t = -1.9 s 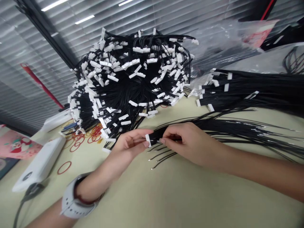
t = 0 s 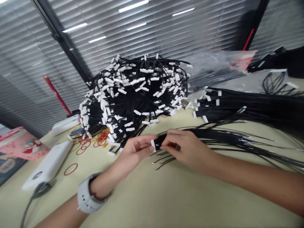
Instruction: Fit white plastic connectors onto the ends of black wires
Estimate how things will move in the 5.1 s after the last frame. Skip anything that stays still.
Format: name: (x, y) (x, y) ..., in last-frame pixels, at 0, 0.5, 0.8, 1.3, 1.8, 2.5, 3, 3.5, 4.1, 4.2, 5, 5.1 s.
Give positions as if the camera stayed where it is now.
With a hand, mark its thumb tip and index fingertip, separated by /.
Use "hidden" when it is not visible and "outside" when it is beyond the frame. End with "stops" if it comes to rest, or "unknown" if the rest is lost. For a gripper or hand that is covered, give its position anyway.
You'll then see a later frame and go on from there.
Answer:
black wire harness with white connector: (207, 134) (208, 138) (206, 137) (201, 135) (207, 136) (198, 134) (195, 134) (194, 133) (195, 134) (195, 134) (198, 134) (198, 134)
left hand: (157, 147)/(159, 138) (159, 152)/(161, 142) (158, 155)/(162, 145) (159, 154)/(162, 145) (157, 155)/(164, 147) (155, 146)/(158, 139) (151, 143)/(153, 138) (152, 145)/(155, 139) (153, 145)/(156, 139) (153, 145)/(156, 139) (155, 148)/(158, 141) (156, 148)/(158, 141)
right hand: (167, 145)/(165, 150) (165, 150)/(166, 155) (167, 152)/(165, 157) (164, 150)/(162, 157) (163, 150)/(163, 160) (180, 156)/(176, 163) (168, 151)/(167, 157) (168, 145)/(169, 150) (168, 145)/(170, 151) stops

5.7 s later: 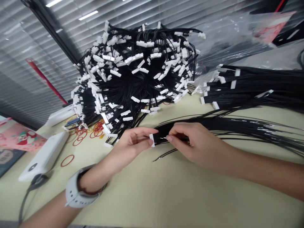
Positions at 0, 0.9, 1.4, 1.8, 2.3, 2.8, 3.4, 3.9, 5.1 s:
black wire harness with white connector: (209, 123) (208, 123) (210, 123) (210, 124) (210, 124) (214, 123) (214, 123) (214, 125) (216, 123)
left hand: (156, 141)/(159, 132) (156, 140)/(160, 133) (156, 141)/(159, 132) (157, 144)/(160, 133) (158, 146)/(162, 134) (160, 148)/(163, 137) (160, 149)/(162, 137) (161, 152)/(163, 140) (160, 145)/(163, 137)
right hand: (170, 137)/(172, 144) (170, 138)/(173, 145) (169, 140)/(170, 146) (168, 143)/(169, 149) (167, 143)/(169, 149) (171, 144)/(171, 151) (170, 147)/(173, 155) (168, 147)/(171, 155) (169, 144)/(167, 142)

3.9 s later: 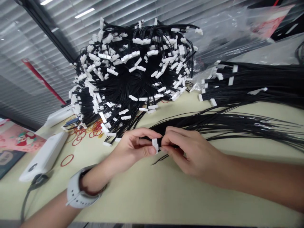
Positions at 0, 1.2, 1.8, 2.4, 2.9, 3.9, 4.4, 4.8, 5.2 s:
black wire harness with white connector: (209, 122) (212, 120) (212, 121) (215, 121) (229, 121) hidden (163, 6) (110, 26) hidden
bundle of loose black wires: (226, 124) (226, 124) (226, 124) (226, 124) (226, 124) (223, 121) (207, 115) (204, 117) (201, 121)
left hand: (158, 150)/(160, 138) (158, 143)/(160, 135) (158, 145)/(163, 137) (161, 147)/(164, 135) (164, 137)/(159, 109) (191, 129)/(199, 115) (161, 133)/(177, 120) unknown
right hand: (165, 145)/(168, 152) (166, 142)/(164, 140) (168, 142)/(159, 136) (164, 144)/(156, 141) (168, 113)/(173, 119) outside (163, 21)/(161, 14) (140, 32)/(131, 34) outside

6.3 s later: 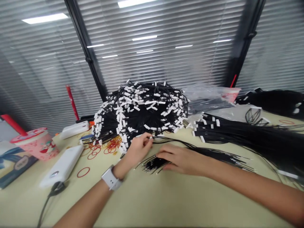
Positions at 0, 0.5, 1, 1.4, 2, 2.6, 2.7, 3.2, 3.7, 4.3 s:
thin black wire harness with white connectors: (195, 146) (193, 145) (194, 145) (193, 145) (192, 131) (200, 135) (199, 136) (200, 138) (204, 141) (201, 143)
bundle of loose black wires: (197, 153) (197, 151) (199, 150) (196, 148) (199, 146) (206, 147) stops
left hand: (153, 139)/(155, 140) (155, 144)/(156, 144) (157, 144)/(158, 146) (156, 140)/(155, 142) (160, 143)/(159, 147) (163, 149)/(164, 149) (162, 148)/(164, 148) (165, 152)/(166, 153) (168, 153)/(170, 155) (168, 155)/(170, 160)
right hand: (164, 166)/(158, 156) (170, 161)/(165, 165) (176, 156)/(175, 162) (189, 148)/(189, 142) (195, 130)/(187, 125) (177, 156)/(175, 160) (179, 154)/(175, 159) (179, 154)/(177, 156) (180, 152)/(180, 158) (178, 154)/(179, 158)

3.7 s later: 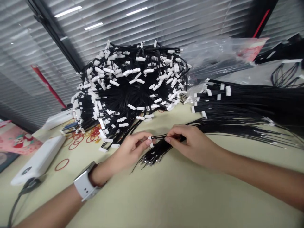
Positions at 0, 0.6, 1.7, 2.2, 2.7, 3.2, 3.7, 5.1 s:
thin black wire harness with white connectors: (202, 120) (198, 123) (198, 124) (197, 124) (197, 124) (203, 123) stops
left hand: (153, 140)/(156, 142) (153, 142)/(156, 147) (157, 142)/(158, 150) (157, 142)/(159, 150) (157, 143)/(159, 150) (159, 151)/(160, 156) (153, 138)/(155, 139) (156, 142)/(157, 148)
right hand: (168, 137)/(168, 144) (167, 139)/(168, 145) (167, 139)/(166, 147) (168, 139)/(167, 148) (168, 139)/(167, 148) (168, 146)/(168, 153) (168, 154)/(163, 150) (167, 140)/(167, 144)

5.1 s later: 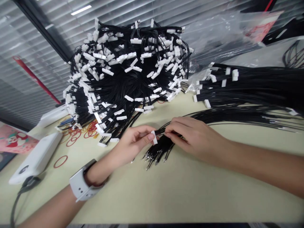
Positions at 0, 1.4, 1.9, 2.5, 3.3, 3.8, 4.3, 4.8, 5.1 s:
thin black wire harness with white connectors: (207, 112) (209, 111) (210, 110) (205, 112) (198, 111) (198, 112) (202, 109) (211, 107) (210, 107)
bundle of loose black wires: (214, 116) (214, 116) (214, 116) (210, 118) (207, 120) (207, 121) (204, 118) (214, 116) (214, 116)
left hand: (156, 134)/(158, 141) (154, 132)/(157, 137) (156, 135)/(159, 139) (149, 127)/(153, 130) (138, 123)/(142, 126) (137, 123)/(141, 126) (148, 134)/(153, 136) (147, 127)/(148, 132) (148, 127)/(149, 132)
right hand: (169, 132)/(169, 136) (169, 134)/(168, 139) (167, 134)/(167, 138) (158, 148)/(155, 152) (143, 142)/(142, 144) (149, 146)/(151, 151) (160, 143)/(160, 151) (163, 125)/(159, 130) (163, 125)/(160, 128)

